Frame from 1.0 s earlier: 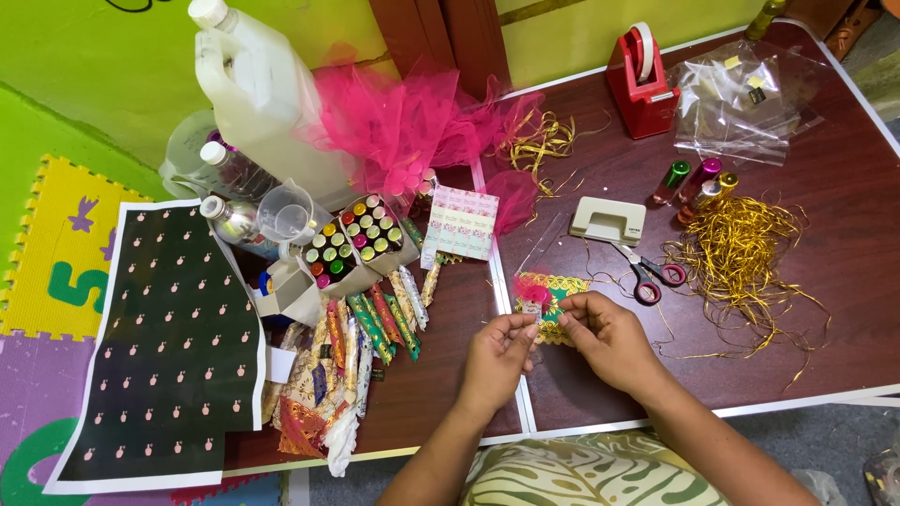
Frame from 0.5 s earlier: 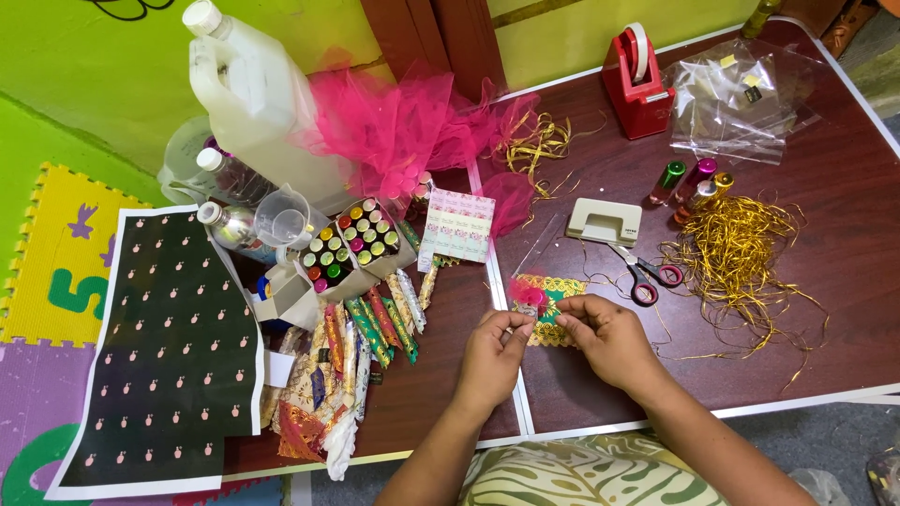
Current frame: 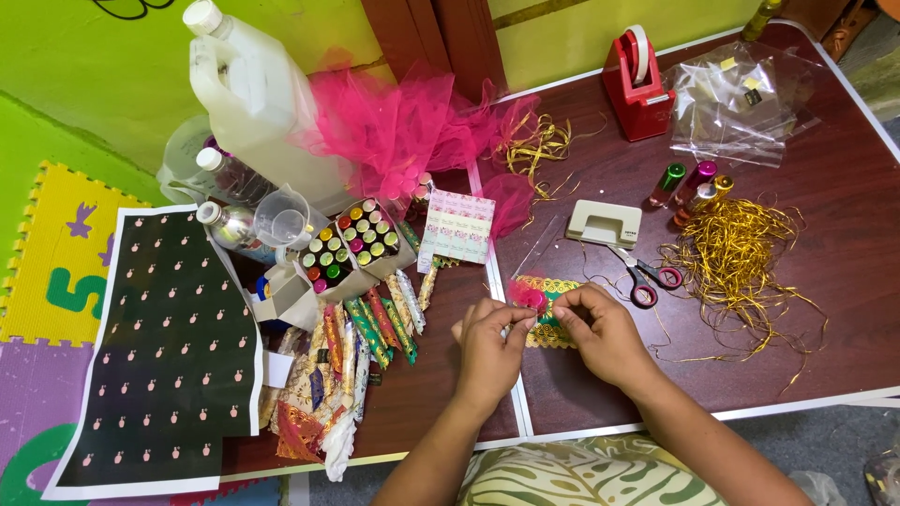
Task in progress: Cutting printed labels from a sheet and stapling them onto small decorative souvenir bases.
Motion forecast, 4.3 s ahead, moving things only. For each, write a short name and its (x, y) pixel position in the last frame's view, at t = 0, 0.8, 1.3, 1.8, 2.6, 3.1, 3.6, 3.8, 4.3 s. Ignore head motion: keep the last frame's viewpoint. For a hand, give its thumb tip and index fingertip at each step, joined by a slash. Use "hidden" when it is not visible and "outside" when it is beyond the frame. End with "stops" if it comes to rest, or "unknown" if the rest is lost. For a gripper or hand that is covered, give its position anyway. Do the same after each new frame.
right hand: (557, 310)/(555, 307) (545, 313)/(542, 311) (541, 320)/(536, 314) (542, 319)/(545, 306) (566, 310)/(560, 299) (551, 313)/(547, 309) (536, 315)/(537, 305) (535, 310)/(536, 306) (532, 304)/(532, 291)

